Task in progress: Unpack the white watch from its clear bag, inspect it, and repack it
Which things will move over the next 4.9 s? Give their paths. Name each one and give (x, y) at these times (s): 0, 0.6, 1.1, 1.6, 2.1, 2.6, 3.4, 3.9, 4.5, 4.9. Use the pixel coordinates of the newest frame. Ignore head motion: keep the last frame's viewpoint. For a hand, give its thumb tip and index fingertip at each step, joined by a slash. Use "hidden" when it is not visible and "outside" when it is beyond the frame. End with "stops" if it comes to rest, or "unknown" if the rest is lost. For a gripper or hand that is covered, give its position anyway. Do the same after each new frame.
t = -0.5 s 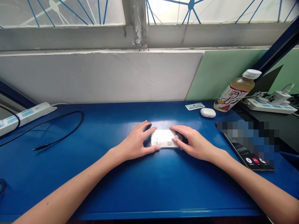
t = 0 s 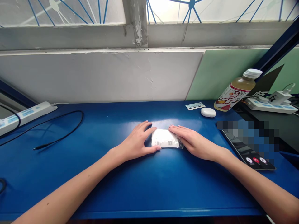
white wristwatch: hidden hidden hidden hidden (178, 136) (184, 136) (191, 116) (188, 116) (175, 109) (157, 117)
left hand: (160, 149)/(157, 129) (156, 148)/(154, 129) (158, 148)/(157, 129) (158, 148)/(158, 129) (158, 148)/(159, 130) (158, 147)/(159, 131) (156, 146)/(157, 131) (157, 140)/(153, 116) (158, 136)/(164, 143) (165, 134)/(173, 142)
right hand: (179, 137)/(167, 131) (181, 136)/(177, 138) (177, 144)/(172, 133) (177, 141)/(173, 138) (183, 142)/(177, 133) (183, 142)/(179, 136) (196, 118)/(187, 114) (193, 120)/(187, 114) (159, 117)/(165, 118) (157, 103)/(143, 109)

